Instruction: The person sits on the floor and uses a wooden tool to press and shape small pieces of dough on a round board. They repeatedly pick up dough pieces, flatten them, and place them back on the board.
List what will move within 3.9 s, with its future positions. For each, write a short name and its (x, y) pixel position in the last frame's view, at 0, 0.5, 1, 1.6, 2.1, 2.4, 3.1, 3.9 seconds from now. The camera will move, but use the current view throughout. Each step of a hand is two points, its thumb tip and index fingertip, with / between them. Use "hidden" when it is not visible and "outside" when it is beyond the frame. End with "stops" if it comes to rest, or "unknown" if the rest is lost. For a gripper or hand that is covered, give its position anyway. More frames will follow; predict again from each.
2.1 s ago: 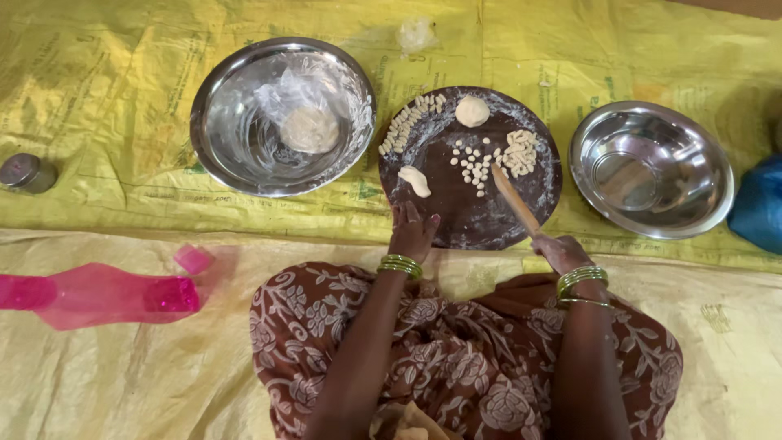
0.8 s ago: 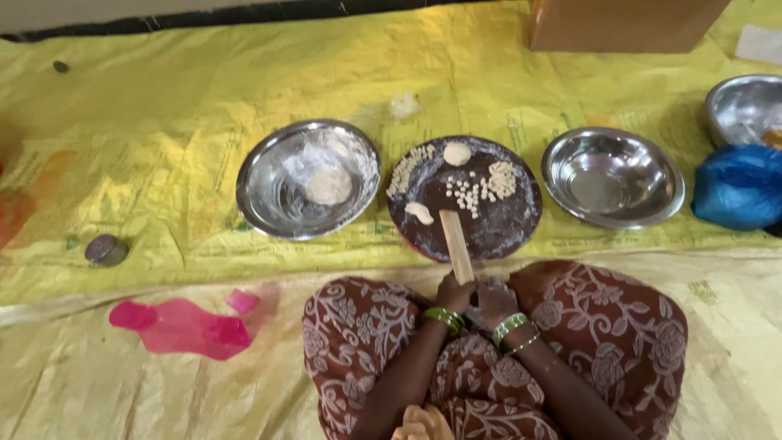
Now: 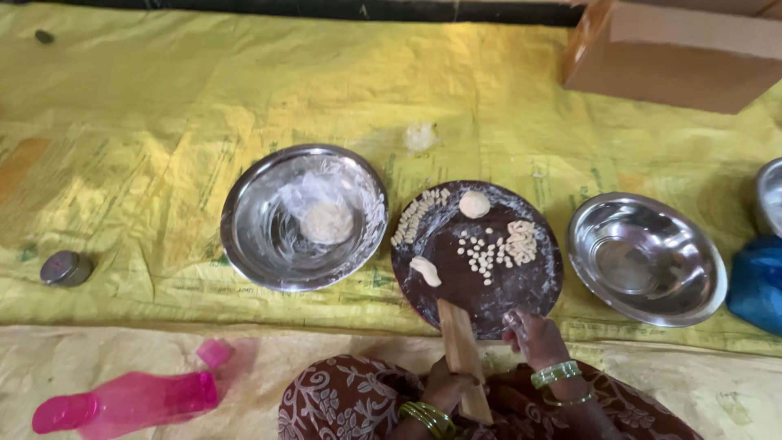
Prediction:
ridged wooden paddle: (463, 359) (469, 350) (469, 347) (465, 352) (467, 340) (467, 333) stops
large flour-smeared steel bowl: (304, 218) (304, 218) (304, 218) (304, 218) (304, 218) (304, 218) (305, 216) (309, 233)
large dough lump with plastic wrap: (326, 222) (326, 222) (326, 222) (326, 222) (326, 222) (326, 222) (326, 222) (327, 244)
left hand: (472, 379)/(474, 362) (483, 377)/(472, 349) (479, 372)/(471, 352) (471, 375)/(458, 356) (470, 378)/(447, 348) (468, 378)/(448, 340) (331, 258)/(288, 272) (305, 288)/(278, 312)
right hand: (510, 322)/(507, 323) (488, 307)/(481, 313) (501, 316)/(497, 308) (500, 324)/(498, 319) (505, 331)/(503, 322) (510, 317)/(503, 316) (502, 324)/(512, 311) (501, 317)/(503, 307)

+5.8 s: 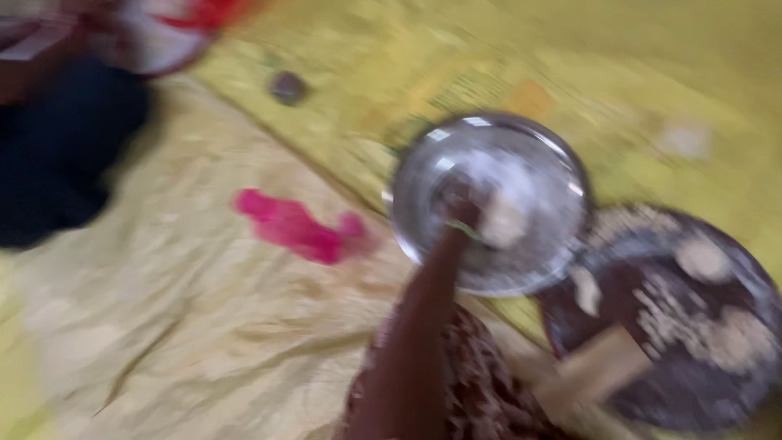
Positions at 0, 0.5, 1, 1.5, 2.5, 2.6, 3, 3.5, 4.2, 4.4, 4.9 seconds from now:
large flour-smeared steel bowl: (489, 203) (503, 193) stops
left hand: (483, 217)/(478, 180) (507, 225)/(529, 215) (507, 223)/(529, 208) (536, 244)/(535, 240) (510, 236)/(519, 224) (502, 244)/(524, 236) (497, 251)/(511, 239) (509, 247)/(514, 243) (491, 244)/(511, 250) (492, 246)/(505, 240) (494, 252)/(525, 242)
right hand: (717, 422)/(728, 431) outside outside outside outside outside outside outside outside stops

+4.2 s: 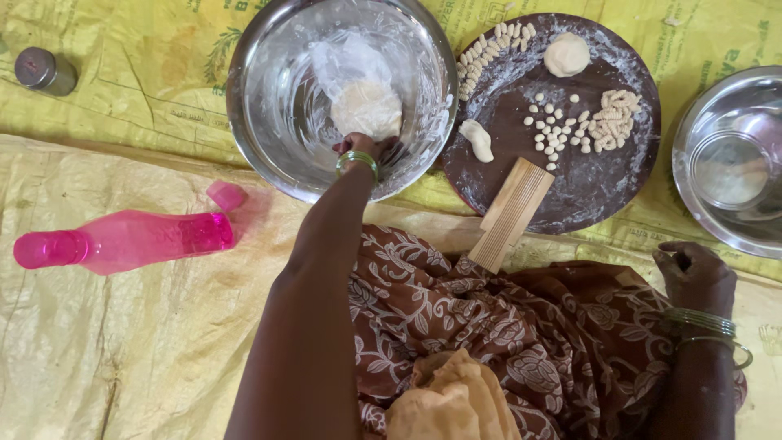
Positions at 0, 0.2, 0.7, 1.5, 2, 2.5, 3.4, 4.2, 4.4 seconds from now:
left hand: (367, 150)/(390, 143) (371, 148)/(380, 134) (371, 158)/(395, 129) (369, 128)/(359, 96) (397, 139)/(400, 119) (408, 129)/(403, 125) (380, 170)/(385, 147) (380, 166)/(407, 126) (379, 146)/(388, 122)
right hand: (658, 252)/(665, 249) (658, 251)/(665, 249) (655, 250)/(663, 248) (655, 249)/(663, 248) (651, 249)/(659, 248) (649, 253)/(658, 250) (644, 250)/(653, 249) stops

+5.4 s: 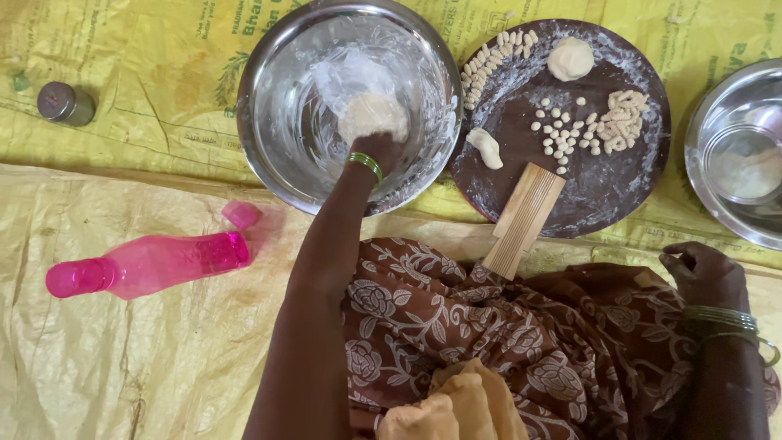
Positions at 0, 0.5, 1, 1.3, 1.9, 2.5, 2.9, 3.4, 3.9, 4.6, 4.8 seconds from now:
left hand: (394, 152)/(391, 151) (417, 142)/(413, 120) (413, 125)/(411, 110) (415, 136)/(415, 123) (420, 150)/(415, 144) (403, 157)/(412, 133) (370, 154)/(373, 146) (368, 163)/(366, 143) (375, 170)/(369, 149) (513, 288)/(496, 239) (516, 277)/(487, 248)
right hand: (663, 258)/(672, 255) (661, 258)/(670, 255) (661, 256)/(669, 251) (663, 260)/(668, 252) (664, 264)/(670, 260) (665, 263)/(671, 256) (665, 264)/(671, 256) (678, 269)/(674, 257) (673, 267)/(675, 262) (644, 211)/(629, 227) (621, 228)/(607, 231)

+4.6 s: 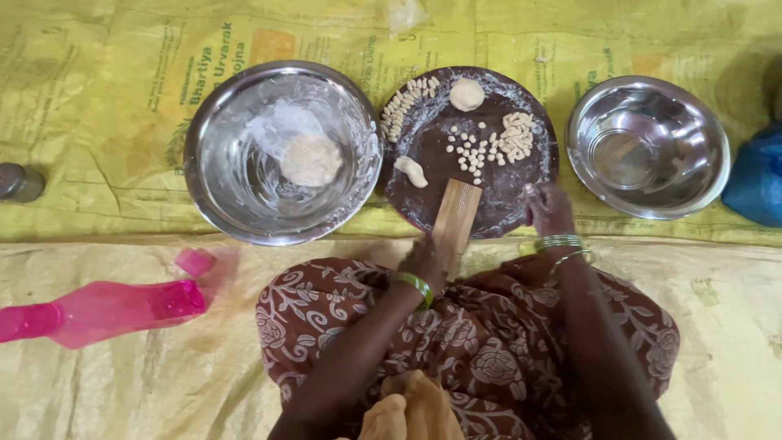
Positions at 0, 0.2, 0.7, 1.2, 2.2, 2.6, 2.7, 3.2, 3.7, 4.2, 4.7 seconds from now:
ridged wooden paddle: (453, 226) (452, 223) (459, 220) (460, 220) (471, 201) (457, 227) (463, 234) (461, 246) stops
small dough piece: hidden hidden hidden hidden hidden hidden hidden (495, 216) (476, 213) (469, 216) (468, 223)
left hand: (443, 272)/(424, 233) (448, 265)/(422, 245) (457, 240)/(442, 249) (462, 236)/(450, 245) (471, 216)/(463, 228) (457, 239)/(449, 252) (458, 248)/(450, 262) (456, 258)/(442, 273) (459, 256)/(447, 266) (450, 250)/(458, 251) (457, 254)/(461, 255)
right hand: (528, 188)/(523, 204) (521, 208)/(512, 212) (522, 212)/(518, 207) (529, 203)/(522, 208) (543, 199)/(536, 200) (536, 201)/(530, 198) (531, 201)/(529, 197) (499, 217)/(496, 208) (477, 213)/(477, 209) (466, 216)/(475, 215) (465, 220)/(472, 217)

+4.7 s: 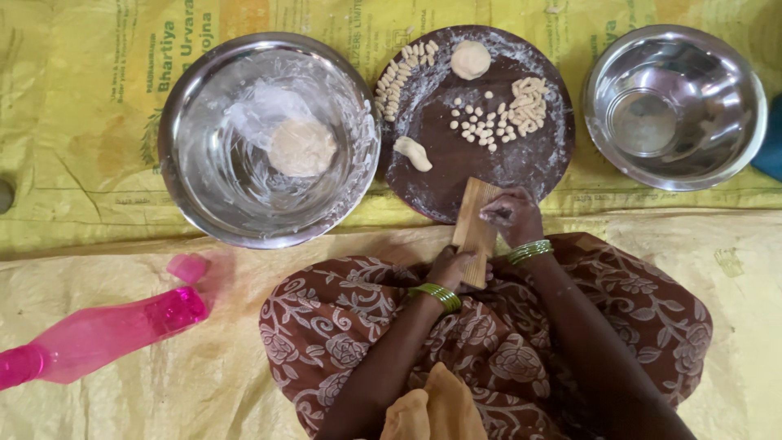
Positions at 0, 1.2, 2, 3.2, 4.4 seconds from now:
small dough piece: (485, 215) (490, 193) (491, 189) (515, 135) hidden
right hand: (482, 213)/(489, 209) (488, 187)/(500, 183) (490, 185)/(493, 178) (510, 141)/(514, 132) (482, 208)/(487, 203)

